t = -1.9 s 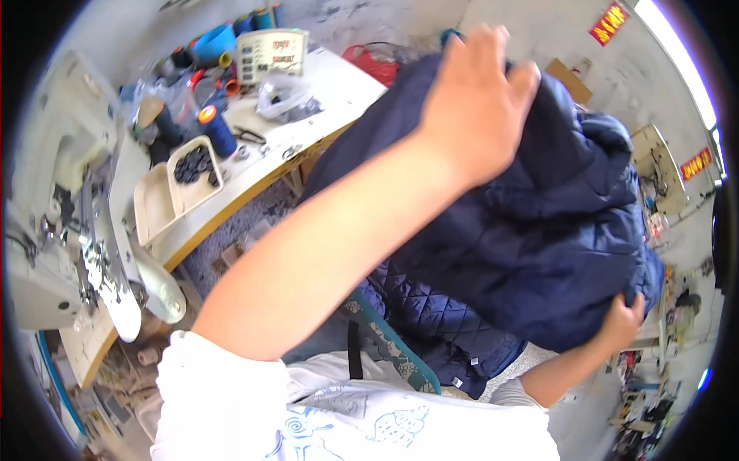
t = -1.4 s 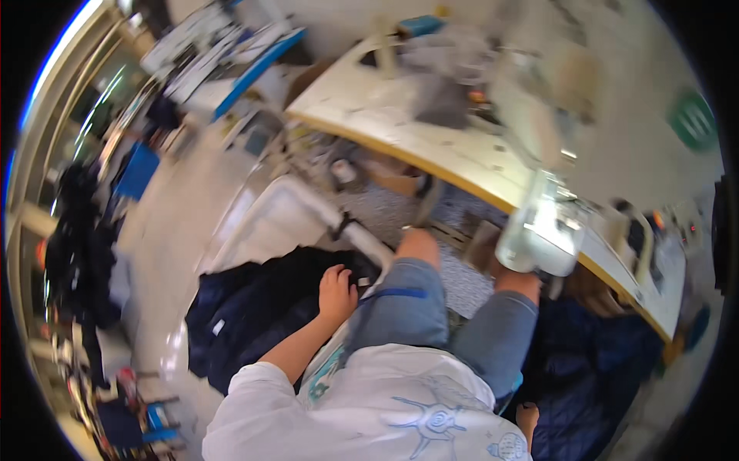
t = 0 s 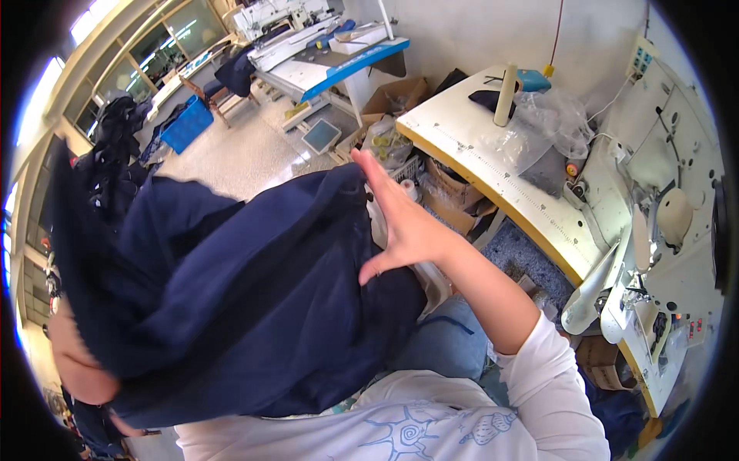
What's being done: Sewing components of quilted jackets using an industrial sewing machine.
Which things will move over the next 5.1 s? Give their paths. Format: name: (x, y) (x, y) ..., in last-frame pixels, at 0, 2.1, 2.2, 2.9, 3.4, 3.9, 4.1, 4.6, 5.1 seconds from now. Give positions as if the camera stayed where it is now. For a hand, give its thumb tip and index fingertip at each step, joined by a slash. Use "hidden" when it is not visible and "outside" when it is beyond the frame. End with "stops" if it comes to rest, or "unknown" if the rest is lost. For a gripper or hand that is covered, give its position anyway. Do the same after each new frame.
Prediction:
navy quilted jacket: (242, 294) (535, 346) (535, 346) (533, 339) (531, 339) (535, 339) (535, 341) (544, 346) (567, 340)
left hand: (162, 317)/(145, 280) (532, 387)/(532, 369) (531, 387)/(532, 369) (534, 378)/(531, 366) (535, 368)/(531, 353) (537, 348)/(544, 333) (524, 371)/(539, 351) (529, 375)/(529, 365) (590, 309)/(578, 308)
right hand: (366, 279)/(367, 158) (530, 399)/(535, 403) (530, 398)/(533, 403) (533, 381)/(526, 391) (530, 376)/(532, 380) (544, 378)/(557, 369) (544, 381)/(554, 374) (556, 398)/(562, 390) (610, 344)/(608, 349)

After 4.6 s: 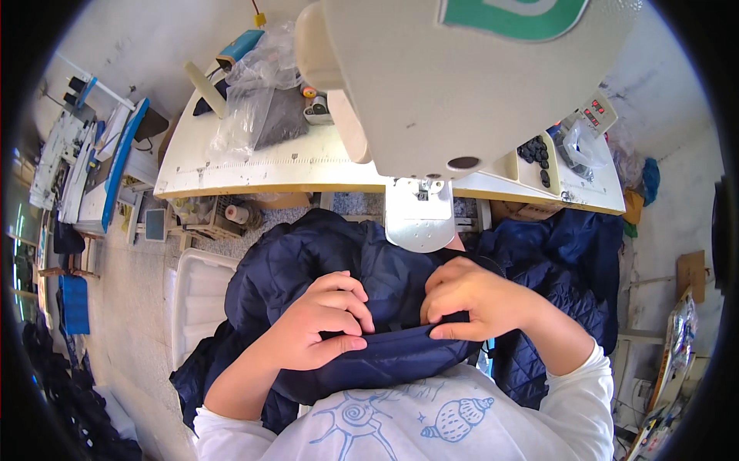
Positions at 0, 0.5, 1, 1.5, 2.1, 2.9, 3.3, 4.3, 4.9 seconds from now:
navy quilted jacket: (364, 302) (372, 288) (379, 270) (409, 280) (365, 287) (350, 278) (350, 284) (357, 286) (371, 292)
left hand: (365, 345)/(355, 336) (371, 237)/(358, 244) (378, 213)/(376, 219) (381, 249)/(362, 257) (369, 280)/(358, 279) (366, 282)/(352, 284) (367, 282)/(350, 284) (371, 322)/(352, 319) (376, 244)/(362, 253)
right hand: (437, 333)/(439, 319) (454, 238)/(460, 243) (455, 211)/(452, 216) (531, 207)/(553, 182) (521, 198)/(525, 189) (426, 218)/(439, 209) (432, 212)/(443, 202) (438, 325)/(436, 290) (453, 238)/(455, 247)

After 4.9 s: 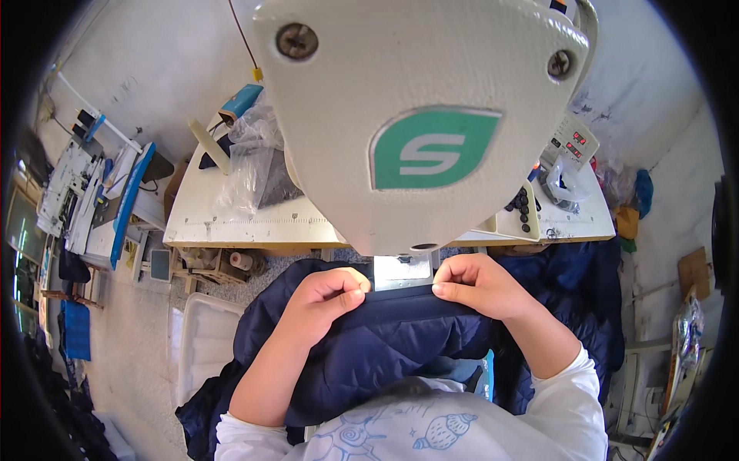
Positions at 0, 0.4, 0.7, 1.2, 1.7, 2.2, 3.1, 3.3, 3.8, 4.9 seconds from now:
navy quilted jacket: (364, 340) (369, 324) (369, 320) (372, 318) (373, 317) (371, 317) (371, 316) (370, 315) (372, 316) (343, 337)
left hand: (366, 300)/(354, 308) (365, 258)/(357, 267) (369, 265)/(366, 272) (366, 262)/(375, 248) (365, 266)/(371, 244) (368, 262)/(373, 242) (367, 258)/(372, 250) (367, 257)/(373, 248) (368, 259)/(371, 254) (398, 372)/(380, 371)
right hand: (435, 291)/(438, 298) (434, 254)/(432, 257) (436, 260)/(433, 260) (436, 251)/(434, 255) (434, 254)/(437, 258) (435, 251)/(433, 254) (430, 252)/(429, 255) (430, 252)/(426, 253) (428, 252)/(425, 254) (429, 285)/(429, 273)

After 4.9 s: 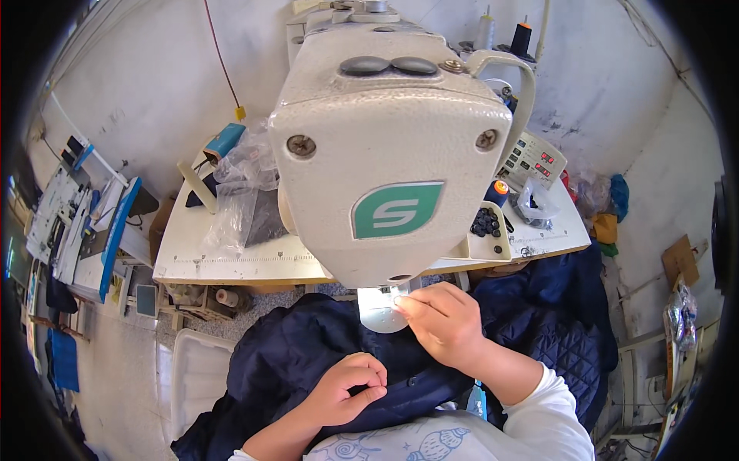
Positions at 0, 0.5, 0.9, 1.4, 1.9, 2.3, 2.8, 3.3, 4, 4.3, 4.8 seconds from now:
navy quilted jacket: (335, 363) (326, 357) (326, 352) (331, 351) (297, 382) (319, 386) (421, 379) (402, 375) (384, 390) (401, 379) (411, 371)
small dark button: (394, 302) hidden hidden hidden hidden hidden (386, 283) stops
left hand: (389, 392)/(373, 392) (383, 387)/(367, 387) (384, 384)/(368, 384) (388, 384)/(372, 385) (447, 371)/(443, 365) (272, 369)/(275, 358) (335, 398)/(338, 366) (310, 382)/(301, 374) (284, 377)/(294, 359) (327, 377)/(332, 360) (360, 409)/(378, 370)
right hand: (411, 311)/(409, 300) (393, 305)/(396, 298) (393, 299)/(409, 295) (396, 300)/(405, 296) (295, 394)/(286, 364) (389, 417)/(373, 414) (509, 334)/(496, 321) (386, 435)/(387, 404) (434, 396)/(424, 376) (449, 362)/(450, 348) (423, 410)/(436, 404)

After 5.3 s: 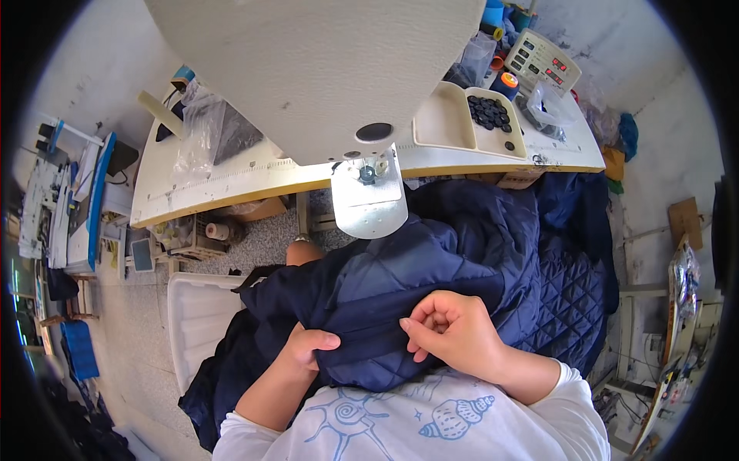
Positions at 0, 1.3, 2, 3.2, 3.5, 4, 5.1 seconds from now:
navy quilted jacket: (404, 294) (388, 303) (401, 266) (398, 264) (398, 260) (397, 260) (403, 269)
left hand: (337, 343)/(364, 295) (350, 292)/(338, 273) (333, 202)/(329, 210) (329, 202)/(339, 195) (331, 202)/(339, 194) (333, 201)/(341, 184) (335, 195)/(339, 193)
right hand: (405, 325)/(415, 329) (422, 298)/(427, 277) (414, 185)/(416, 189) (410, 171)/(397, 165) (410, 171)/(394, 164) (407, 176)/(393, 148) (399, 174)/(401, 174)

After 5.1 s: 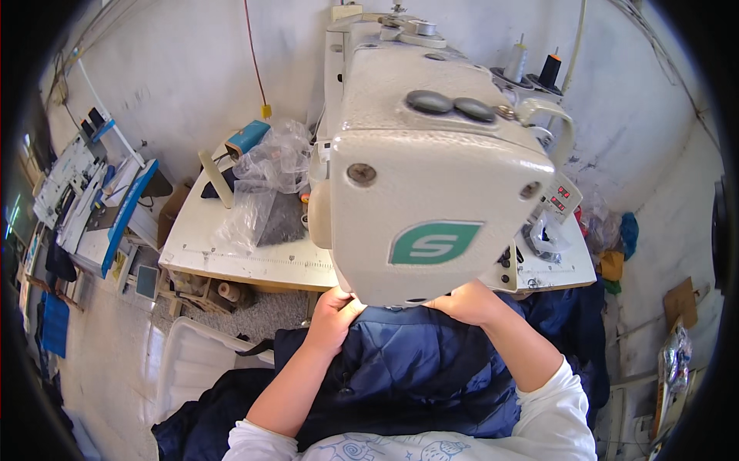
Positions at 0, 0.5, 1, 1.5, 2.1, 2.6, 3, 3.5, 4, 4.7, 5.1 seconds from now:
navy quilted jacket: (410, 369) (562, 391) (575, 421) (572, 400) (518, 376) stops
navy quilted jacket: (208, 417) (208, 417) (208, 417) (208, 417) (208, 417) (173, 439) (181, 439) (170, 437) (155, 413) (261, 390) (379, 415)
left hand: (364, 304)/(368, 303) (376, 448)/(368, 422) (537, 457)/(533, 448) (545, 398)/(566, 379) outside outside outside outside unknown
right hand: (418, 298)/(419, 297) (506, 336)/(521, 321) outside/(622, 457) (574, 439)/(589, 437) (496, 360)/(495, 357) (453, 352)/(451, 343) (449, 349)/(448, 341) (248, 364)/(227, 336) (220, 351)/(220, 348) (348, 388)/(319, 385) (503, 399)/(465, 393)

